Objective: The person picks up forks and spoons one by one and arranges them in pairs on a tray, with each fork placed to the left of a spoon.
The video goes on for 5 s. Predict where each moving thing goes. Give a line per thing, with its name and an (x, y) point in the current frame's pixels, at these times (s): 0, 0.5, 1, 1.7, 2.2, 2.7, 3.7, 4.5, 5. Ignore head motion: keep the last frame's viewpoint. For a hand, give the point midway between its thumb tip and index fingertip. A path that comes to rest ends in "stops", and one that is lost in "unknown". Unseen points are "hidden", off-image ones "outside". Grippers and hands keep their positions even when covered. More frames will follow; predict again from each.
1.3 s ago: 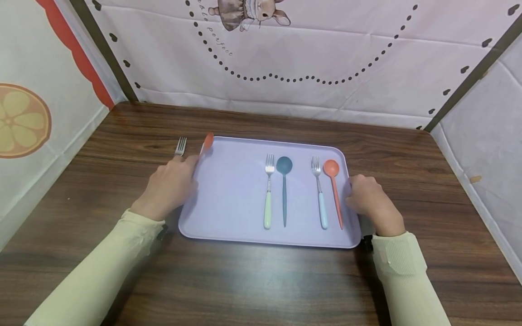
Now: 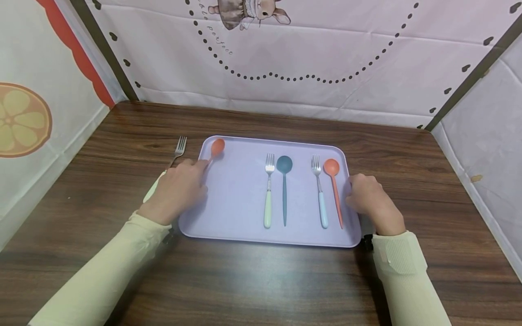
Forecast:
coral plastic spoon: (208, 167) (211, 171) (213, 173) (218, 176) (220, 179) (222, 181) (224, 181) (229, 184) (229, 184)
left hand: (194, 175) (197, 176) (197, 181) (204, 179) (205, 183) (211, 186) (211, 189) (216, 195) (218, 193)

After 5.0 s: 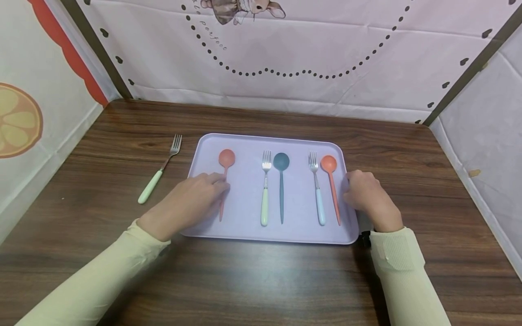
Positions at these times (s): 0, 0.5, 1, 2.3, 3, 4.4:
left hand: (213, 192) (208, 188) (203, 184) (184, 174) (170, 176) (145, 184)

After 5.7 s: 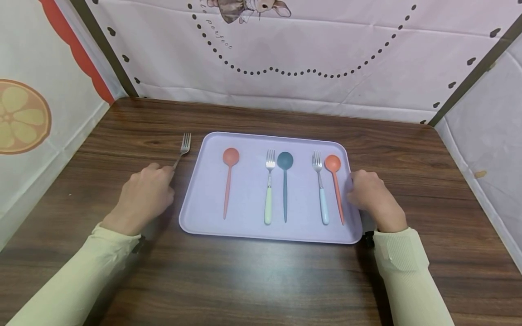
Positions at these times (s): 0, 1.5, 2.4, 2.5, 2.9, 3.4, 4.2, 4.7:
green-handled metal fork: (175, 166) (189, 167) (196, 175) (197, 176) (200, 177) (203, 178) (209, 180) (209, 179)
left hand: (156, 183) (173, 182) (180, 190) (180, 190) (184, 192) (187, 196) (193, 199) (194, 199)

